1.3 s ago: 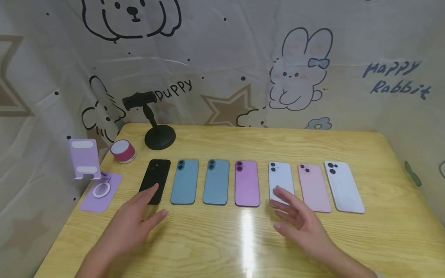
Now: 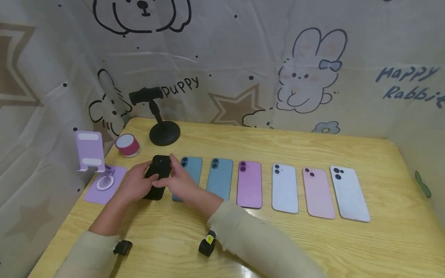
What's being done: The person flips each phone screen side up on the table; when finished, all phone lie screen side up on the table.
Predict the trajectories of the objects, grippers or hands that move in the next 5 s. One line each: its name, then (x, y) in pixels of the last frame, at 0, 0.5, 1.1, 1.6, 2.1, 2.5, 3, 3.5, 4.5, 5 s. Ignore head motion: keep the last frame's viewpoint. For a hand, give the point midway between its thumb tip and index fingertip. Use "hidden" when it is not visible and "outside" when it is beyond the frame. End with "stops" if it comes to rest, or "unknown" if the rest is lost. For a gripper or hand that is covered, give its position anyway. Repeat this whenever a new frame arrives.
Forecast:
black phone: (157, 177) (157, 177) (156, 176) (159, 168) (160, 166) (161, 164) (156, 166) (159, 167) (157, 175) (156, 176)
left hand: (156, 166) (152, 169) (150, 172) (154, 168) (153, 159) (159, 157) (154, 158) (151, 158) (151, 168) (150, 167)

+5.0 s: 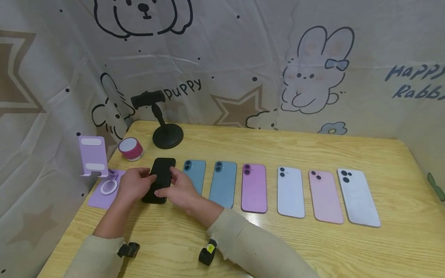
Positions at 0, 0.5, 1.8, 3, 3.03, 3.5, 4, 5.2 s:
teal phone: (191, 181) (191, 181) (191, 182) (189, 174) (189, 174) (191, 172) (191, 171) (191, 175)
left hand: (154, 171) (162, 169) (180, 175) (180, 169) (180, 169) (184, 167) (187, 167) (182, 169)
right hand: (165, 177) (179, 175) (200, 173) (198, 174) (198, 174) (192, 169) (192, 167) (202, 175)

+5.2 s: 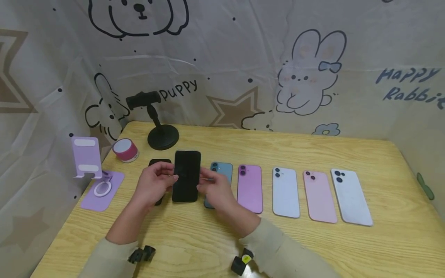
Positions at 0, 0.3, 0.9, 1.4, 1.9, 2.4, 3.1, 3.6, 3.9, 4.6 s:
teal phone: (219, 185) (219, 185) (219, 185) (219, 185) (219, 185) (219, 185) (219, 186) (218, 184) (219, 183) (220, 175)
left hand: (177, 170) (177, 171) (175, 173) (177, 175) (176, 174) (195, 175) (212, 181) (211, 181) (209, 182) (209, 177)
right hand: (198, 176) (197, 177) (194, 177) (193, 179) (196, 178) (218, 174) (227, 180) (227, 178) stops

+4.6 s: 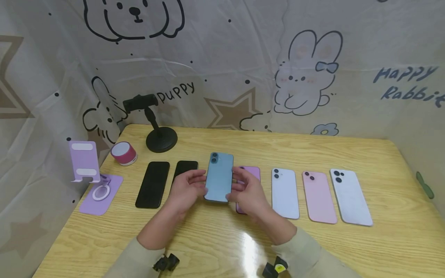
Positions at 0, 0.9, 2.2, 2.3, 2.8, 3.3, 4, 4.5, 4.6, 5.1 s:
left hand: (207, 179) (217, 172) (209, 174) (209, 174) (206, 175) (207, 176) (209, 177) (211, 176) (214, 177) (237, 184)
right hand: (229, 180) (218, 176) (229, 176) (229, 176) (228, 178) (223, 180) (221, 181) (228, 180) (231, 179) (252, 182)

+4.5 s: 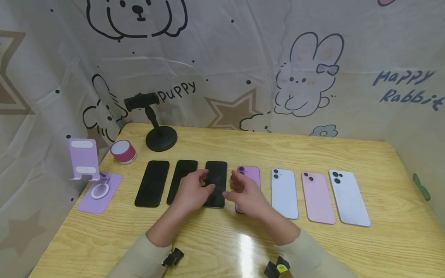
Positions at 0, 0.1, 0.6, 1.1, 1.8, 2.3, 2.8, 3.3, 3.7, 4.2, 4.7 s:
magenta phone: (248, 189) (248, 189) (248, 189) (248, 191) (249, 190) (251, 186) (251, 182) (253, 180) stops
left hand: (211, 176) (214, 176) (237, 184) (240, 188) (239, 191) (238, 188) (238, 185) (244, 178) (248, 178) (251, 179) (249, 176)
right hand: (228, 180) (231, 179) (252, 182) (259, 186) (262, 182) (265, 184) (262, 185) (256, 182) (253, 179) (255, 177) (258, 175)

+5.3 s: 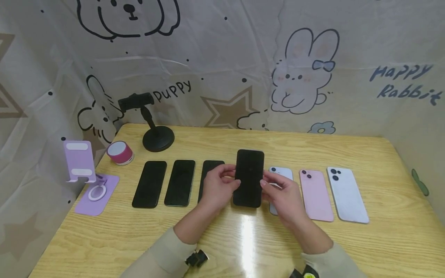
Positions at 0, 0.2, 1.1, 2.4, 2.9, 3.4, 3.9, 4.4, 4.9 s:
left hand: (238, 173) (238, 175) (236, 177) (234, 178) (252, 178) (270, 185) (273, 189) stops
right hand: (259, 176) (260, 176) (256, 180) (257, 182) (277, 180) (293, 183) (295, 187) (296, 188) (297, 190)

